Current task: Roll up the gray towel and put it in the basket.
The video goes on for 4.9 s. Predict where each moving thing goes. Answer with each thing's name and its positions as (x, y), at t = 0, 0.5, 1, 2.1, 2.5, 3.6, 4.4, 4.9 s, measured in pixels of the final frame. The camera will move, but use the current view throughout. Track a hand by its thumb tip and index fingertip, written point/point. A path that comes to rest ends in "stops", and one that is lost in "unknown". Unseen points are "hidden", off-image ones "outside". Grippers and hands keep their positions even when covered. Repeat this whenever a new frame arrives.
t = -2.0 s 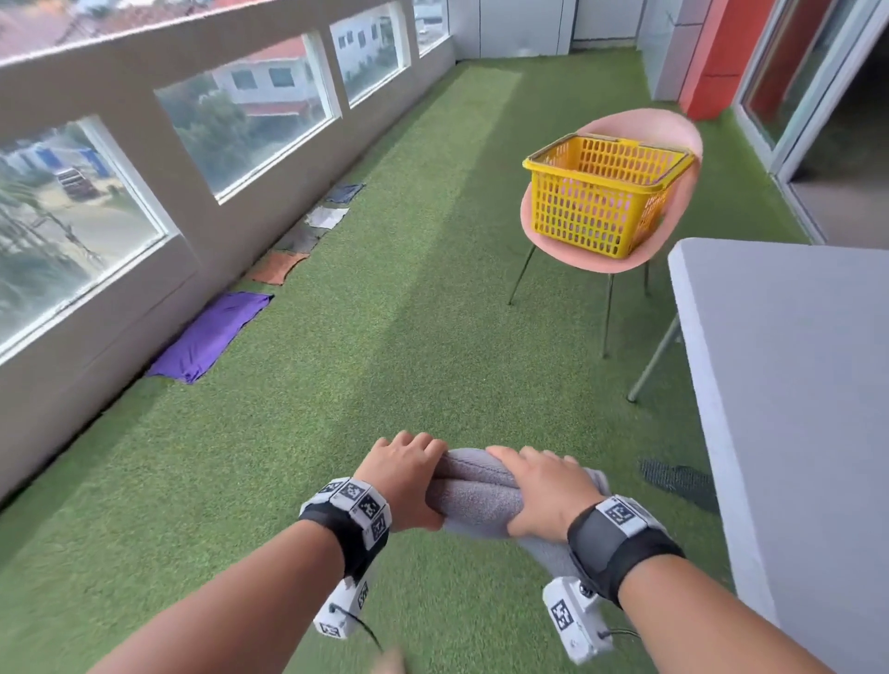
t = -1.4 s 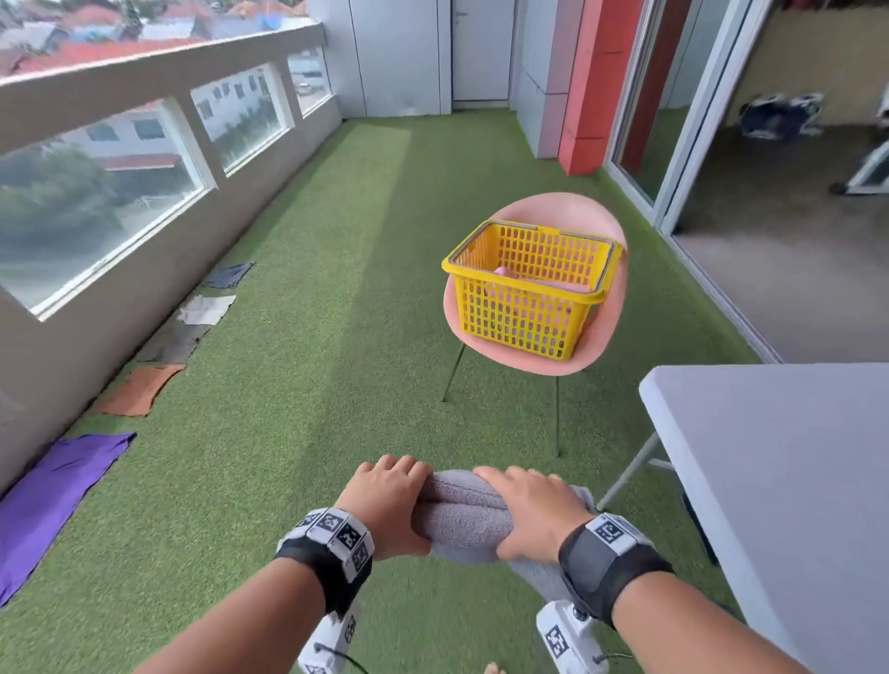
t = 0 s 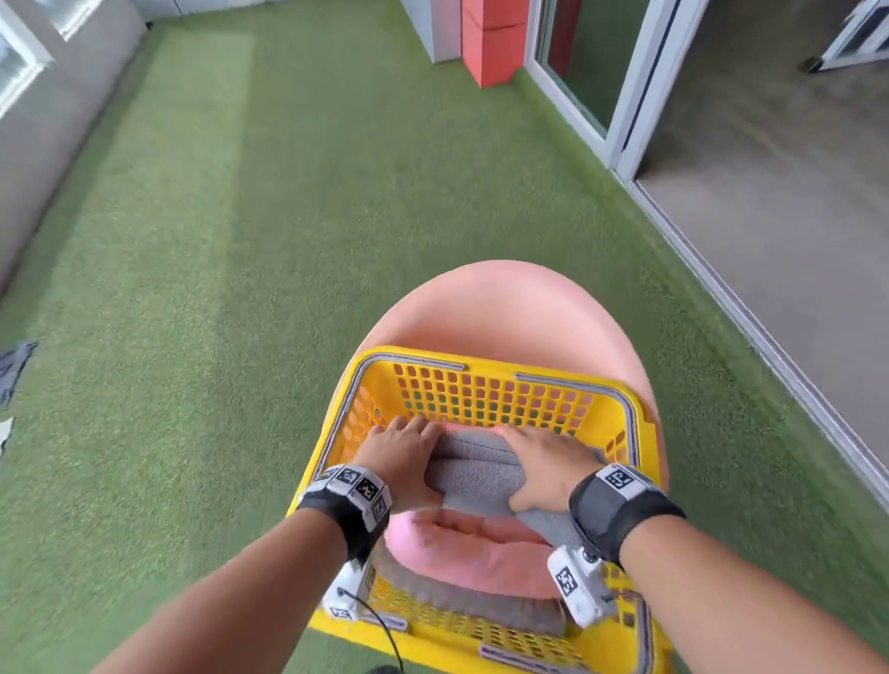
rolled gray towel: (481, 472) (478, 443) (491, 451) (485, 479) (483, 491) stops
rolled pink towel: (475, 553) (475, 553) (475, 553) (474, 457) (498, 440) (502, 460) stops
rolled darker gray towel: (465, 600) (465, 600) (465, 600) (455, 560) (469, 571) (478, 581) (489, 592) (490, 597)
left hand: (441, 497)/(440, 430) (438, 461)/(423, 401) (432, 461)/(418, 448) (410, 504)/(408, 499) (446, 540)/(443, 496) (466, 513)/(453, 481) (496, 520)/(480, 514) (520, 536)/(498, 543)
right hand: (508, 504)/(489, 425) (507, 479)/(505, 413) (512, 489)/(517, 424) (460, 446)/(466, 395) (477, 452)/(474, 400) (492, 500)/(491, 434) (509, 452)/(487, 425) (509, 452)/(485, 426)

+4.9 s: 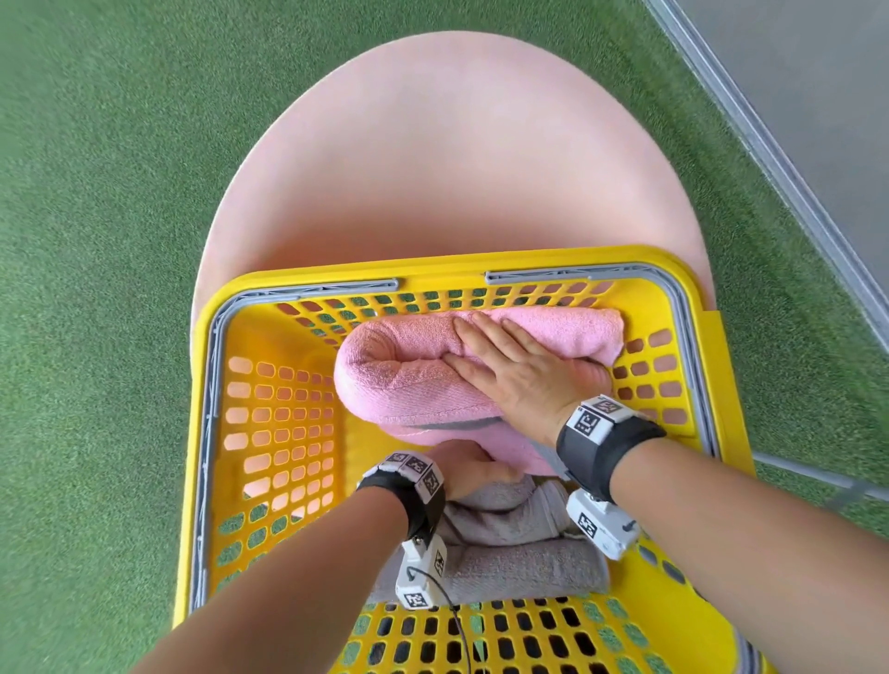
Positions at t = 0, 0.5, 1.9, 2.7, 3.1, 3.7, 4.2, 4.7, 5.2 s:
rolled pink towel: (475, 367) (467, 371) (471, 379) (475, 380) (422, 388) (434, 387) (413, 390) stops
rolled darker gray towel: (497, 542) (503, 535) (469, 528) (430, 522) (430, 522) (430, 522) (445, 521) (425, 530) (442, 532)
left hand: (522, 472)/(493, 474) (514, 494)/(497, 445) (412, 564)/(428, 471) (255, 403)/(207, 325) (257, 398)/(204, 322) (384, 402)/(393, 363) (386, 533)/(384, 489) (358, 563)/(349, 487) (354, 529)/(371, 463)
right hand: (490, 375)/(448, 348) (493, 396)/(449, 358) (514, 436)/(508, 354) (512, 369)/(535, 380) (442, 376)/(465, 383) (503, 438)/(529, 431) (497, 452)/(500, 421) (485, 542)/(459, 475) (504, 521)/(496, 480)

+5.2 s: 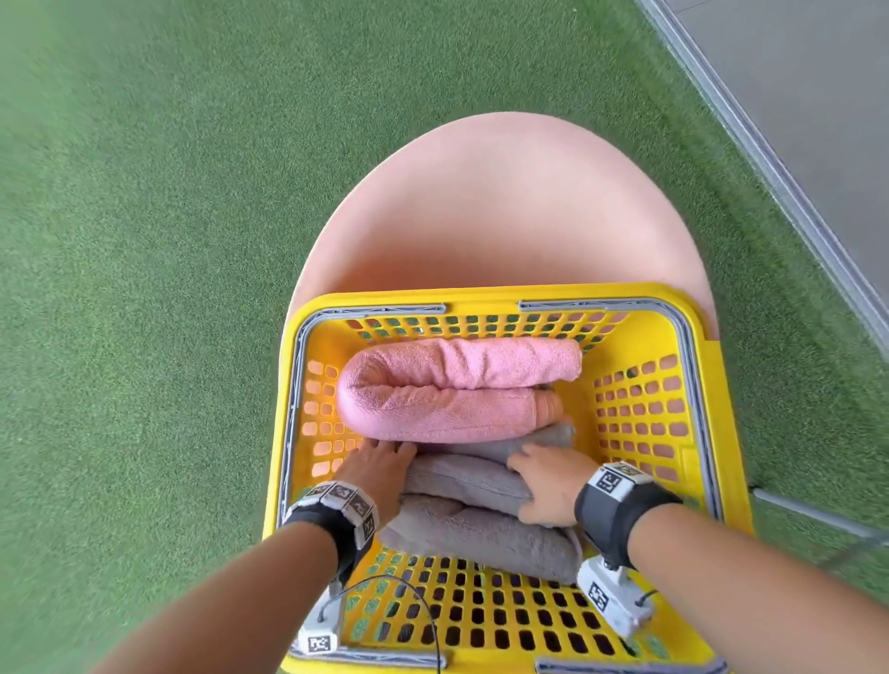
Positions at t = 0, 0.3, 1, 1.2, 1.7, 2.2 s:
left hand: (394, 503)/(412, 450) (420, 488)/(427, 452) (424, 430)/(426, 364) (399, 430)/(412, 369) (414, 421)/(421, 360) (396, 518)/(419, 446)
right hand: (523, 511)/(518, 477) (511, 457)/(523, 440) (445, 438)/(444, 343) (506, 432)/(509, 351) (507, 432)/(516, 368) (543, 570)/(515, 471)

